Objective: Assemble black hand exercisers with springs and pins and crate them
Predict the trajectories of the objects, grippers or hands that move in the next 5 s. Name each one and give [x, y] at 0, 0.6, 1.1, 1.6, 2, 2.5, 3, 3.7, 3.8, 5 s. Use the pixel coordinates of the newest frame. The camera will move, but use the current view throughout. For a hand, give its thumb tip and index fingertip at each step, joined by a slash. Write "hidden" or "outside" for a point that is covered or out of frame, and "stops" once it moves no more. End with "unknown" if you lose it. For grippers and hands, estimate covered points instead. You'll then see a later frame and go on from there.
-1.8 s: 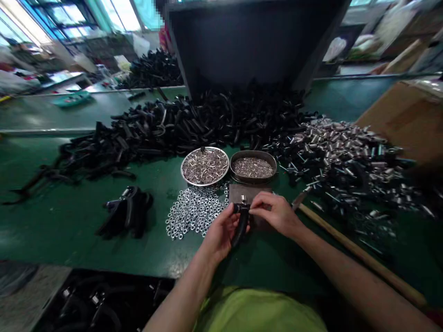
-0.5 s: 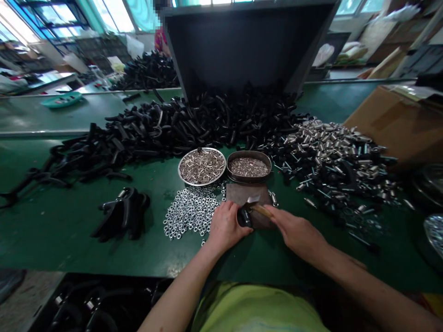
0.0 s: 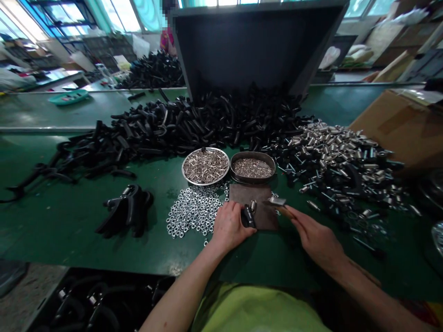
wooden-handled hammer: [287, 213] [321, 224] stops
black exerciser handle with spring: [248, 216] [261, 210] [266, 225] [265, 217] [261, 227] [257, 230] [261, 243] [257, 236] [254, 228] [252, 231]
black hooked exerciser handle: hidden hidden [182, 147] [186, 174] [238, 212] [235, 218] [239, 233] [244, 221] [237, 221] [235, 225]
left hand: [253, 231]/[245, 212] [254, 214]/[257, 201] [186, 150]/[191, 148] [187, 171]/[193, 161] [268, 229]/[254, 213] [264, 229]/[239, 196] [264, 247]/[242, 207] [261, 235]/[251, 202] [250, 215]/[247, 195] [207, 169]/[206, 171]
right hand: [292, 222]/[284, 207] [265, 205]/[258, 200] [263, 212]/[259, 212] [265, 203]/[260, 204] [264, 211]/[258, 216] [268, 217]/[261, 214] [251, 220]/[252, 227] [253, 216]/[256, 219] [250, 210]/[257, 214] [244, 188]/[245, 192]

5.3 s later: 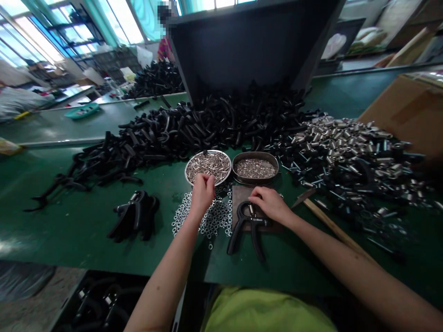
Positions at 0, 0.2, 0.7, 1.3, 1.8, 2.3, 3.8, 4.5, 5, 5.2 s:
wooden-handled hammer: [334, 227] [334, 227] [322, 215] [274, 210] [282, 228] [312, 220] hidden [298, 195] stops
black exerciser handle with spring: [255, 232] [255, 233] [255, 232] [257, 234] [258, 238] [253, 227] [261, 223] stops
black hooked exerciser handle: [238, 227] [239, 226] [241, 219] [245, 219] [244, 225] [244, 213] [244, 219] stops
left hand: [213, 176]/[212, 179] [234, 202]/[234, 205] [248, 214]/[246, 217] [250, 218]/[249, 220] [244, 229]/[243, 224] [244, 224]/[249, 211] [245, 169]/[247, 168] [245, 169]/[245, 171] [246, 175]/[245, 177] [245, 188]/[243, 190]
right hand: [250, 196]/[251, 201] [248, 201]/[250, 204] [318, 221]/[324, 216] [278, 215]/[267, 206] [290, 243]/[275, 225] [317, 232]/[310, 214] [263, 191]/[261, 188] [257, 195]/[256, 197] stops

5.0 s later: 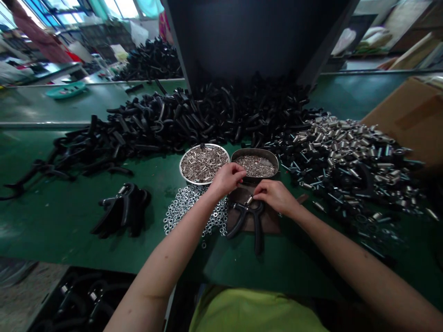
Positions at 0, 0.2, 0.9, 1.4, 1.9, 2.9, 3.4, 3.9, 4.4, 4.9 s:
wooden-handled hammer: [303, 198] [303, 198] [303, 198] [317, 221] [276, 207] [292, 218] [302, 215] [308, 214] [306, 211] [335, 238]
black exerciser handle with spring: [258, 225] [259, 225] [260, 223] [259, 222] [258, 222] [259, 223] [148, 190] [122, 203] stops
black hooked exerciser handle: [239, 220] [240, 222] [242, 220] [240, 221] [240, 223] [241, 215] [125, 194] [106, 212] stops
left hand: [245, 173]/[244, 175] [244, 187]/[242, 190] [252, 210]/[251, 211] [251, 210]/[249, 209] [251, 210]/[248, 207] [244, 224]/[241, 220] [141, 197]/[140, 195] [187, 156]/[189, 154] [225, 142]/[229, 137] [226, 148]/[230, 145]
right hand: [254, 196]/[254, 196] [254, 195]/[253, 196] [252, 196]/[250, 195] [318, 226]/[321, 223] [281, 208]/[269, 194] [288, 225]/[275, 206] unknown

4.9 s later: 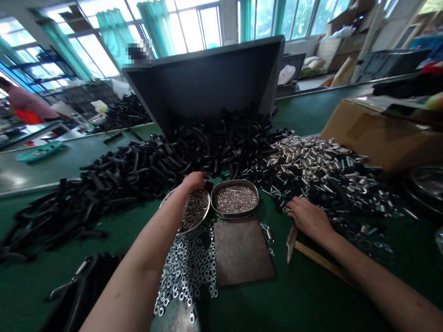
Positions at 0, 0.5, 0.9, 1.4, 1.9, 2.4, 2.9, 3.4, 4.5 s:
black curved exerciser handle: [207, 184] [201, 167] [180, 220] [188, 273] [189, 272] [215, 308] [213, 305] [224, 299] [236, 312]
silver coil spring: hidden [288, 207] [275, 243] [272, 287] [265, 292] [252, 304] [251, 296] [255, 274] [244, 270]
left hand: [205, 185]/[209, 180] [203, 172]/[201, 164] [188, 232]/[187, 225] [180, 284]/[188, 277] [190, 280]/[194, 267] [245, 311]/[242, 297] [241, 304]/[238, 291] [243, 294]/[240, 292] [250, 289]/[244, 300]
right hand: [290, 211]/[289, 213] [287, 210]/[282, 202] [271, 250]/[271, 241] [269, 296]/[268, 283] [260, 299]/[257, 286] [245, 318]/[248, 302] [248, 310]/[245, 296] [248, 284]/[248, 269] [359, 242]/[350, 239]

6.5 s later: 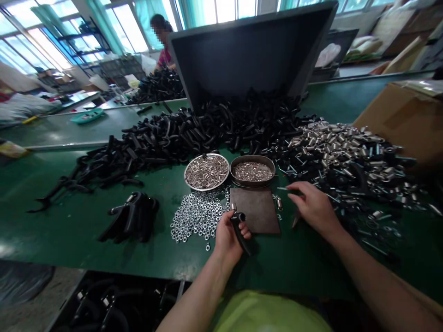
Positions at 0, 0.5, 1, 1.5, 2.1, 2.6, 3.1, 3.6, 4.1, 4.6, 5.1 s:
black curved exerciser handle: [238, 229] [241, 228] [239, 226] [240, 225] [238, 223] [236, 214] [245, 216] [245, 217] stops
silver coil spring: [233, 207] [237, 208] [234, 206] [235, 211] [236, 207] [242, 197] [246, 201] [251, 205] stops
adjusting screw with black knob: [289, 190] [253, 224] [253, 223] [255, 226] [253, 224] [246, 217] [249, 222] stops
left hand: [235, 210]/[239, 219] [242, 214]/[243, 221] [240, 214]/[241, 218] [244, 218]/[246, 221] [241, 216]/[243, 219] [252, 220]/[232, 206] [257, 229]/[244, 210] [254, 228]/[244, 209] [252, 228]/[243, 212] [254, 227]/[245, 204] [254, 230]/[247, 203]
right hand: [290, 193]/[286, 190] [253, 216]/[247, 215] [253, 223]/[250, 214] [258, 218]/[257, 235] [253, 222]/[248, 217] [246, 206]/[244, 212] [215, 172]/[211, 173] [223, 173]/[221, 174] [244, 201]/[246, 206] [245, 207]/[247, 210] [253, 174]/[251, 175]

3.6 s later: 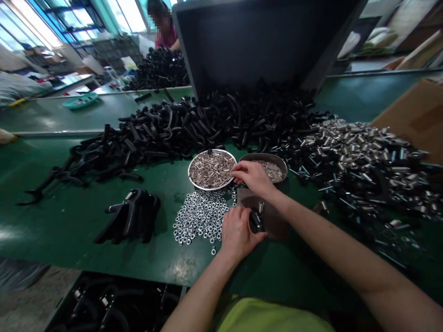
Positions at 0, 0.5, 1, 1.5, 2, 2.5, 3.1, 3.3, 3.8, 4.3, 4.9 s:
wooden-handled hammer: [319, 207] [319, 207] [319, 207] [319, 207] [319, 207] [319, 207] [319, 207] [319, 207] [335, 235] [292, 221] [315, 217]
black curved exerciser handle: [255, 221] [255, 222] [256, 224] [257, 224] [245, 211] [248, 223] [251, 215] [257, 224] [257, 221] [257, 222] [254, 218]
silver coil spring: [261, 208] [261, 208] [261, 209] [262, 209] [259, 207] [249, 199] [258, 205] [260, 207] [267, 211] stops
adjusting screw with black knob: [260, 228] [259, 227] [260, 229] [260, 230] [250, 219] [239, 208] [256, 225] [262, 230] [262, 228] [262, 229] [261, 225]
left hand: [264, 234]/[254, 213] [262, 234]/[252, 216] [265, 233]/[255, 207] [264, 236]/[258, 207] [258, 213]/[248, 201] [234, 202]/[247, 208] [268, 228]/[260, 204] [269, 239]/[262, 211] [266, 237]/[255, 216] [266, 237]/[255, 216] [266, 230]/[251, 212]
right hand: [233, 173]/[230, 174] [254, 204]/[257, 210] [256, 211]/[257, 214] [263, 175]/[260, 175] [268, 168]/[265, 169] [257, 208]/[258, 211] [265, 211]/[256, 210] [267, 216]/[259, 215] [333, 237]/[336, 235] [294, 222]/[280, 214] [317, 223]/[313, 209]

